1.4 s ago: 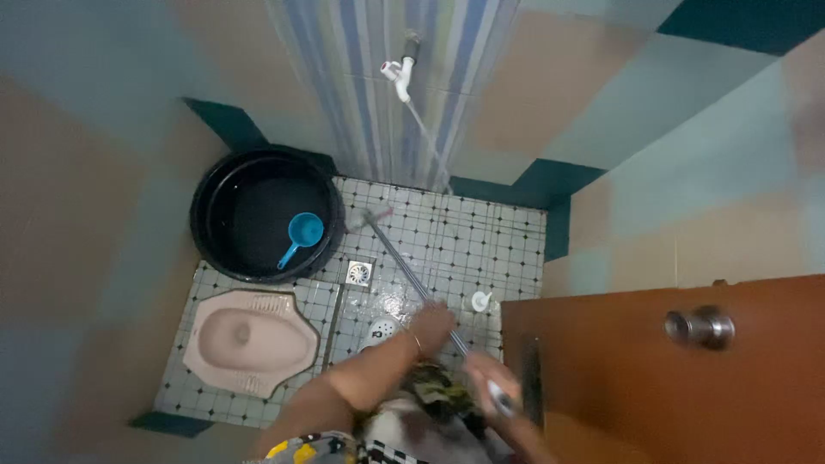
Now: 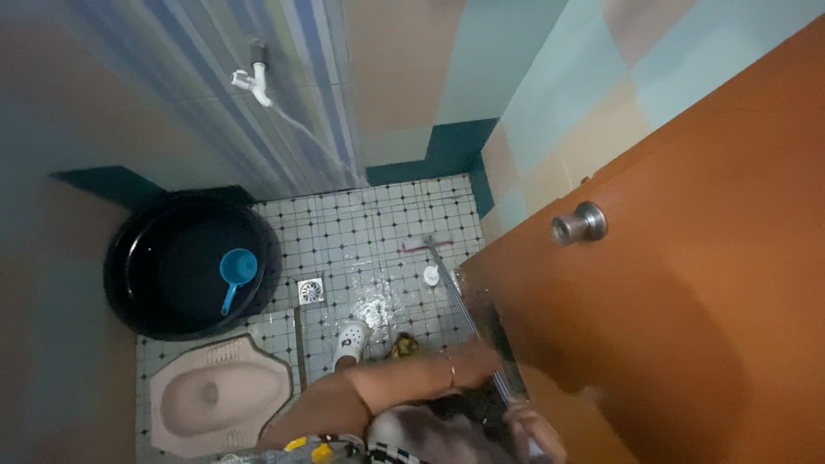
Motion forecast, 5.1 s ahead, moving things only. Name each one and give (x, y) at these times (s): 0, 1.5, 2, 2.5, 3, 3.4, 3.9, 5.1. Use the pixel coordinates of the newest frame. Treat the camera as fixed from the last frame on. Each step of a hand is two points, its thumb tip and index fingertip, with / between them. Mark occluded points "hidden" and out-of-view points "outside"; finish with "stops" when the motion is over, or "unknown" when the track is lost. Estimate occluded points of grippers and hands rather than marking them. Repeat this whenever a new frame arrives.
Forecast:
long-handled pink floor brush: (464, 316) (474, 318) (450, 261) (443, 305) (432, 317) (406, 284) (439, 313) (445, 214)
left hand: (482, 371)/(488, 372) (492, 368)/(489, 366) (459, 306)/(470, 285) (456, 349)/(454, 341) (449, 368)/(449, 358) (427, 318)/(425, 317) (445, 354)/(446, 350) (439, 233)/(438, 215)
right hand: (473, 348)/(471, 348) (495, 334)/(492, 332) (479, 352)/(476, 350) (480, 379)/(476, 373) (458, 359)/(455, 351) (453, 357)/(447, 353) (487, 402)/(485, 411) (467, 271)/(464, 276)

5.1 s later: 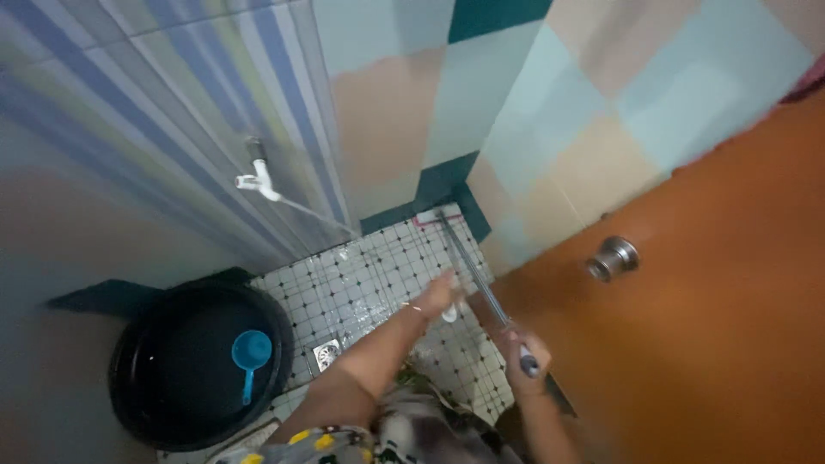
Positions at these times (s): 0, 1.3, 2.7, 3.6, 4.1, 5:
long-handled pink floor brush: (477, 278) (493, 320) (579, 371) (542, 379) (517, 356) (474, 393)
left hand: (465, 290)/(459, 271) (310, 205)/(282, 203) (579, 384)/(581, 377) (580, 417)/(574, 399) (525, 391)/(525, 378) (512, 436)/(506, 428)
right hand: (512, 333)/(509, 337) (545, 388)/(541, 400) outside/(686, 462) outside (619, 455)/(599, 441) outside

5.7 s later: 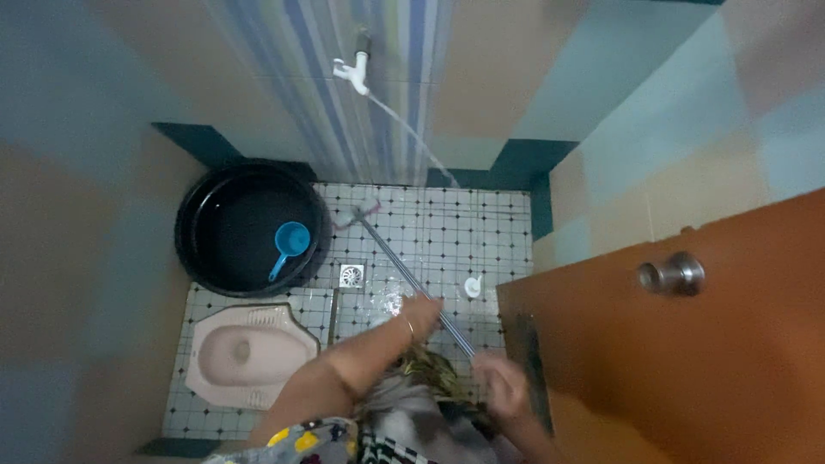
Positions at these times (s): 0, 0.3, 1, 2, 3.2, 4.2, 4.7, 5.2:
long-handled pink floor brush: (416, 286) (427, 309) (476, 319) (538, 322) (564, 281) (558, 303) (548, 282) (544, 343)
left hand: (435, 320)/(435, 306) (447, 348)/(451, 338) (490, 360)/(491, 346) (536, 354)/(538, 348) (548, 316)/(562, 304) (541, 350)/(549, 338) (536, 323)/(537, 314) (548, 400)/(547, 388)
right hand: (494, 368)/(478, 362) (519, 393)/(507, 393) (552, 432)/(544, 423) (585, 449)/(573, 431) (576, 361)/(565, 353) (574, 403)/(562, 391) (575, 371)/(562, 365) (601, 463)/(580, 459)

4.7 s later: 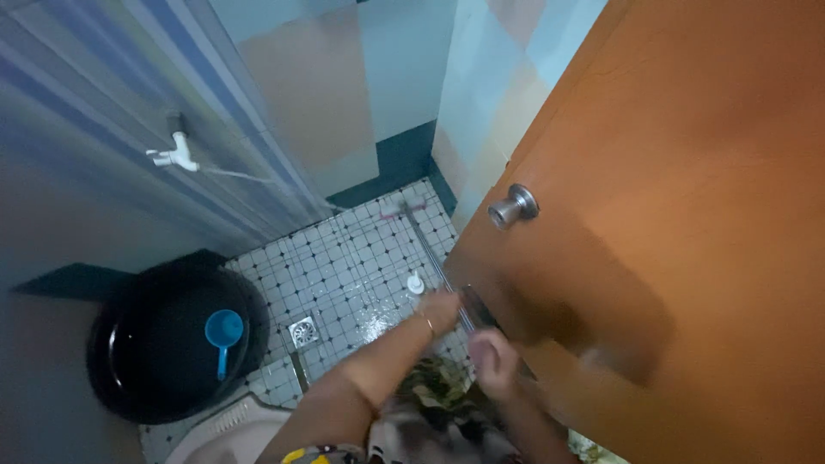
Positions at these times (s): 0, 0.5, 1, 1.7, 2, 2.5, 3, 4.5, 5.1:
long-handled pink floor brush: (438, 271) (455, 328) (415, 274) (443, 323) (406, 285) (463, 332) (433, 314) (344, 313) (313, 311)
left hand: (451, 311)/(451, 302) (479, 378)/(476, 367) (432, 309)/(435, 300) (464, 352)/(462, 349) (422, 322)/(425, 313) (485, 376)/(485, 369) (451, 359)/(449, 354) (381, 344)/(384, 335) (354, 343)/(351, 332)
right hand: (485, 340)/(473, 341) (541, 412)/(525, 418) (464, 340)/(455, 340) (513, 399)/(503, 391) (453, 357)/(444, 356) (538, 424)/(524, 426) (503, 390)/(490, 390) (403, 372)/(394, 372) (376, 361)/(367, 364)

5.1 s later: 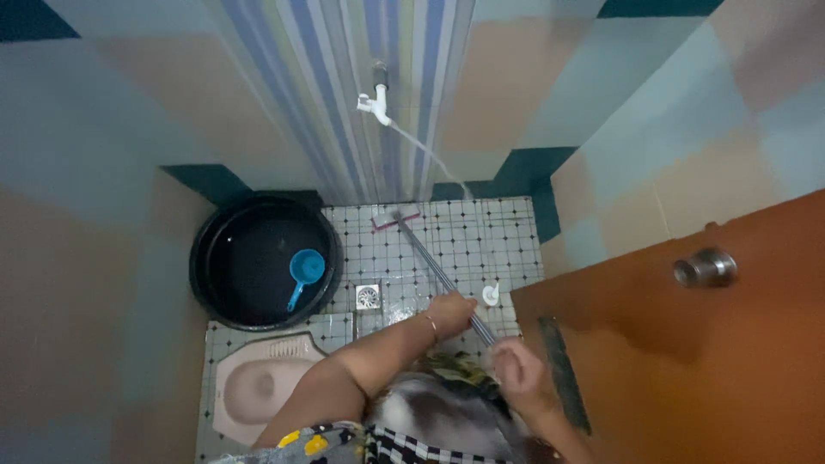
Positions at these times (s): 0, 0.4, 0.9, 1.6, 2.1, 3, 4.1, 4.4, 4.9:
long-handled pink floor brush: (446, 282) (448, 269) (451, 257) (474, 243) (489, 258) (488, 298) (521, 353) (519, 343) (505, 337)
white plastic tap: (376, 106) (376, 106) (376, 106) (372, 83) (374, 95) stops
left hand: (468, 325)/(465, 313) (403, 209)/(407, 209) (346, 86)/(360, 93) (381, 76)/(368, 71) (458, 235)/(466, 200) (512, 331)/(513, 312) (549, 407)/(547, 399) (536, 385)/(531, 385) (533, 379)/(527, 375)
right hand: (508, 354)/(497, 352) (507, 325)/(494, 329) (520, 324)/(507, 325) (555, 305)/(541, 308) (567, 303)/(552, 306) (571, 370)/(557, 377) (617, 456)/(599, 447) (608, 443)/(590, 435) (600, 431)/(586, 430)

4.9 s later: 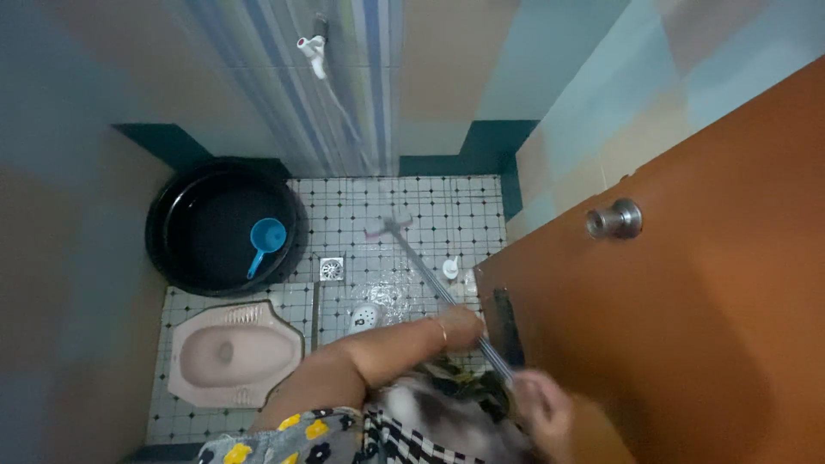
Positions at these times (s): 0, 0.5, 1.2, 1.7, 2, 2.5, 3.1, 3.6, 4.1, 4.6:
long-handled pink floor brush: (449, 299) (416, 278) (400, 297) (424, 290) (447, 287) (469, 295) (480, 247) (371, 236) (455, 236) (472, 246)
left hand: (475, 340)/(471, 337) (439, 309)/(437, 303) (423, 326)/(421, 322) (454, 326)/(449, 321) (469, 323)/(467, 322) (484, 345)/(476, 341) (481, 287)/(494, 274) (391, 277)/(397, 262) (471, 278)/(470, 268) (474, 288)/(478, 280)
right hand: (527, 383)/(516, 383) (495, 335)/(484, 337) (479, 355)/(466, 355) (521, 355)/(507, 352) (532, 374)/(523, 361) (544, 397)/(533, 388) (510, 334)/(499, 331) (432, 297)/(431, 293) (527, 309)/(513, 309) (537, 321)/(521, 318)

